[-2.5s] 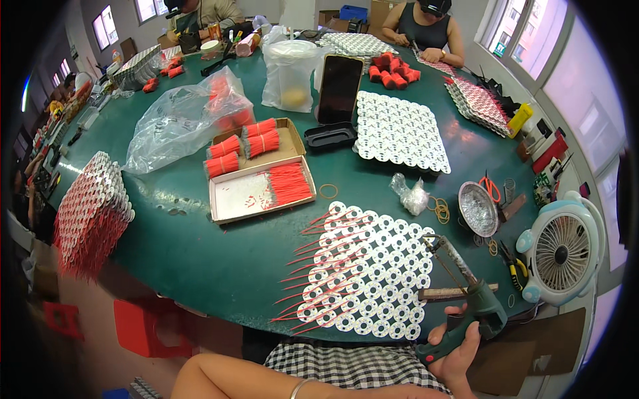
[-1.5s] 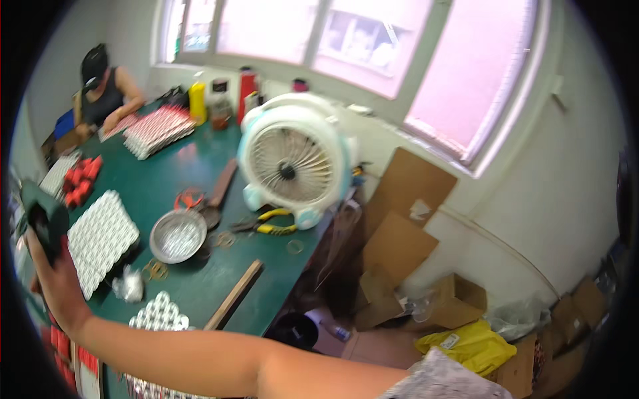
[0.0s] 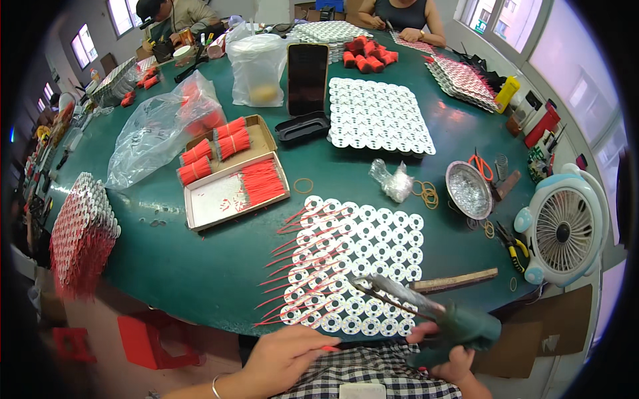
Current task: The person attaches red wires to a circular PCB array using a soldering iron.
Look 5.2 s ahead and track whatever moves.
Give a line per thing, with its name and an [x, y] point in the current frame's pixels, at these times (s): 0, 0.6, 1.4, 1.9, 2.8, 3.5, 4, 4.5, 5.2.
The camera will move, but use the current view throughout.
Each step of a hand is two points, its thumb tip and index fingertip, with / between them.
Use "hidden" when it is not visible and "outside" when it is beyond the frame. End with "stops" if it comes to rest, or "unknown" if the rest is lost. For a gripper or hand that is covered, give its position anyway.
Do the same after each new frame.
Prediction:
green soldering gun: [454, 324] [427, 356] [422, 356] [429, 360] [460, 332] [486, 252] [446, 256] [434, 257] [463, 259]
small bunch of red wires: [329, 348] [325, 324] [325, 322] [334, 331] [327, 333] [363, 228] [360, 221] [357, 221] [351, 221]
left hand: [321, 352]/[335, 341] [319, 338]/[326, 330] [319, 336]/[325, 327] [322, 340]/[327, 333] [316, 341]/[322, 335] [348, 230]/[356, 226] [347, 228]/[354, 221] [349, 229]/[354, 222] [340, 226]/[343, 221]
right hand: [462, 347]/[433, 309] [414, 380]/[433, 344] [411, 374]/[421, 345] [414, 382]/[431, 349] [462, 356]/[437, 336] [484, 278]/[474, 250] [446, 273]/[444, 259] [433, 278]/[440, 255] [457, 274]/[451, 267]

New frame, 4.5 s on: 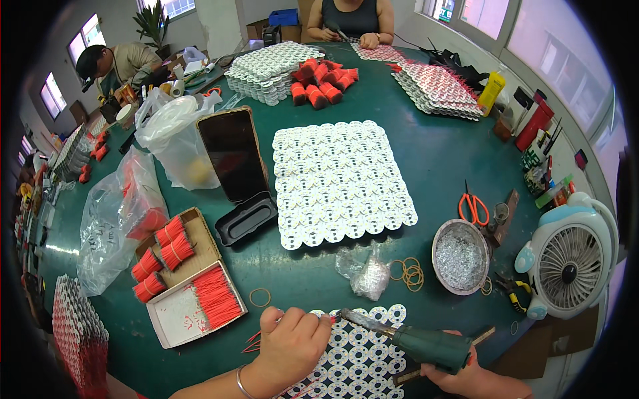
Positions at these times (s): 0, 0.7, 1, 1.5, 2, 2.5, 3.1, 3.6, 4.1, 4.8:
green soldering gun: [419, 344] [453, 336] [453, 339] [424, 355] [414, 362] [443, 359] [412, 379] [409, 379] [429, 376] [414, 384]
small bunch of red wires: [329, 319] [320, 327] [321, 343] [329, 332] [329, 331] [311, 347] [324, 343] [323, 343] [332, 361] [332, 347]
left hand: [321, 329]/[325, 322] [308, 334]/[311, 328] [310, 342]/[315, 338] [322, 341]/[327, 340] [324, 339]/[327, 338] [293, 355]/[302, 350] [315, 356]/[323, 348] [316, 355]/[323, 346] [320, 369]/[326, 365] [327, 358]/[332, 351]
right hand: [418, 366]/[425, 341] [445, 355]/[440, 346] [450, 355]/[442, 346] [427, 370]/[420, 353] [414, 378]/[414, 363] [433, 379]/[435, 357] [408, 397]/[421, 372] [404, 397]/[414, 374] [418, 391]/[421, 373] outside/[425, 377]

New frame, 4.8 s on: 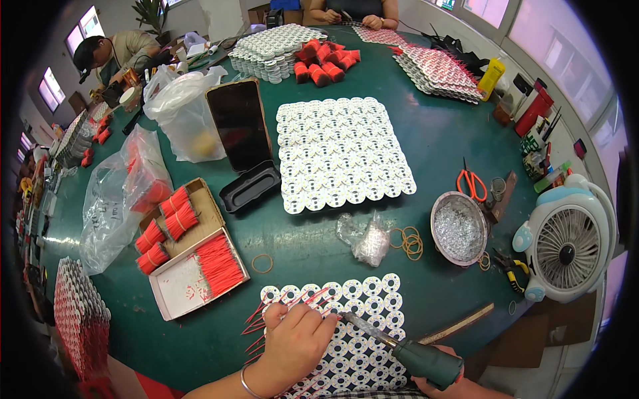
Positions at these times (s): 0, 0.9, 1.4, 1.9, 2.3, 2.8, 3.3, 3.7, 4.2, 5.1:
green soldering gun: [413, 357] [418, 365] [408, 366] [427, 364] [416, 368] [412, 368] [444, 351] [437, 348] [418, 380] [409, 377]
small bunch of red wires: [332, 316] [328, 332] [328, 328] [333, 339] [334, 335] [333, 333] [341, 320] [294, 317] [330, 335] [332, 337]
left hand: [327, 328]/[333, 321] [319, 342]/[325, 335] [321, 340]/[327, 333] [323, 345]/[330, 337] [327, 346]/[334, 340] [327, 343]/[332, 337] [332, 329]/[338, 324] [293, 329]/[297, 325] [322, 346]/[331, 341] [324, 346]/[334, 340]
right hand: [407, 380]/[425, 349] [409, 382]/[415, 362] [402, 390]/[415, 361] [419, 379]/[421, 367] [408, 388]/[423, 365] [408, 387]/[420, 364] [439, 374]/[421, 355] [436, 368]/[415, 346] [408, 397]/[407, 375] [402, 393]/[412, 373]

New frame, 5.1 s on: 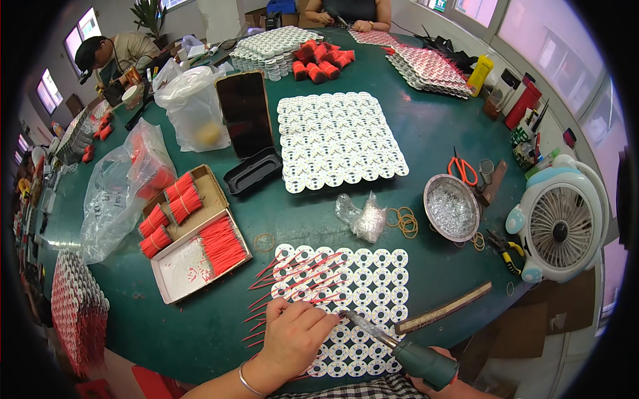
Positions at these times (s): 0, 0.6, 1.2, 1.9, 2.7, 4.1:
green soldering gun: [412, 358] [429, 360] [417, 363] [420, 367] [438, 367] [416, 372]
small bunch of red wires: [333, 317] [338, 319] [339, 321] [328, 333] [328, 330] [338, 337]
left hand: [326, 327]/[335, 320] [327, 327]/[337, 321] [328, 331]/[337, 323] [321, 341]/[327, 337] [320, 341]/[327, 336] [331, 346]/[338, 343]
right hand: [407, 376]/[416, 353] [418, 375]/[417, 352] [412, 378]/[417, 360] [412, 381]/[408, 370] [423, 379]/[416, 362] [413, 382]/[411, 374]

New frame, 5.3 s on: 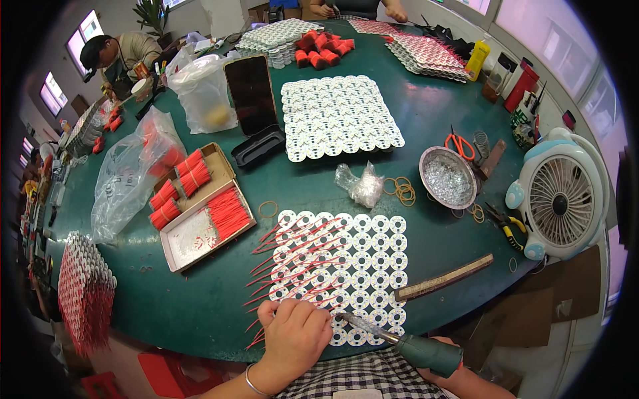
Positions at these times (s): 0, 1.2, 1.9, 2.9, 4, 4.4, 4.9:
green soldering gun: [417, 350] [481, 258] [486, 261] [487, 252] [491, 246] [490, 248] [487, 258]
lidded plastic tub in a white bag: [204, 94] [213, 98] [174, 285] outside outside outside [182, 99]
left hand: [324, 321]/[323, 320] [194, 79]/[180, 95] [126, 300]/[131, 258] outside outside outside/[236, 374] [153, 95]/[164, 90]
right hand: [413, 362]/[411, 350] [483, 278]/[459, 269] [482, 275]/[468, 262] [484, 270]/[475, 253] [487, 267]/[478, 250] [488, 268]/[479, 253] [485, 275]/[476, 259]

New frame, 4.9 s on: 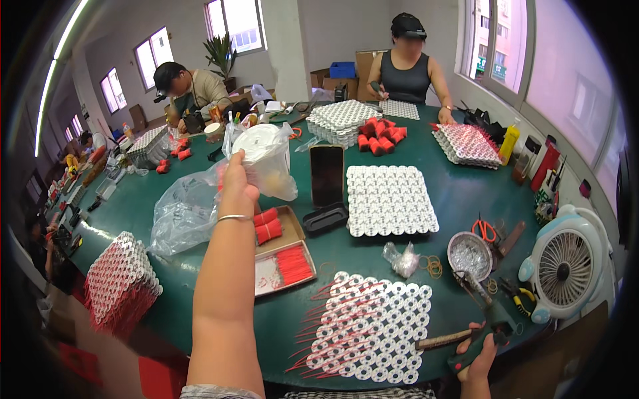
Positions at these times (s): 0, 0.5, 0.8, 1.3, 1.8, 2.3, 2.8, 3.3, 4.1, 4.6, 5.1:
green soldering gun: [494, 319] [495, 316] [498, 315] [495, 318] [497, 320] [500, 321] [490, 335] [409, 369] [455, 390] [441, 392] [435, 397]
lidded plastic tub in a white bag: [264, 160] [288, 171] stops
small bunch of red wires: hidden hidden hidden hidden [291, 258] [270, 262] [336, 362] [378, 377] [363, 367] stops
left hand: [241, 149]/[249, 146] [252, 156]/[267, 163] [280, 213]/[279, 217] [287, 267]/[283, 264] [287, 265]/[288, 262] [272, 264]/[275, 260] [330, 362]/[337, 354] [376, 380]/[384, 377] [351, 370]/[361, 365] [356, 375]/[365, 367] [356, 373]/[364, 367]
right hand: [491, 333]/[486, 320] [493, 332]/[486, 322] [496, 332]/[487, 321] [492, 335]/[484, 324] [494, 336]/[486, 324] [495, 336]/[487, 324] [482, 351]/[469, 333] [404, 390]/[398, 370] outside/[443, 387] outside/[433, 391] outside

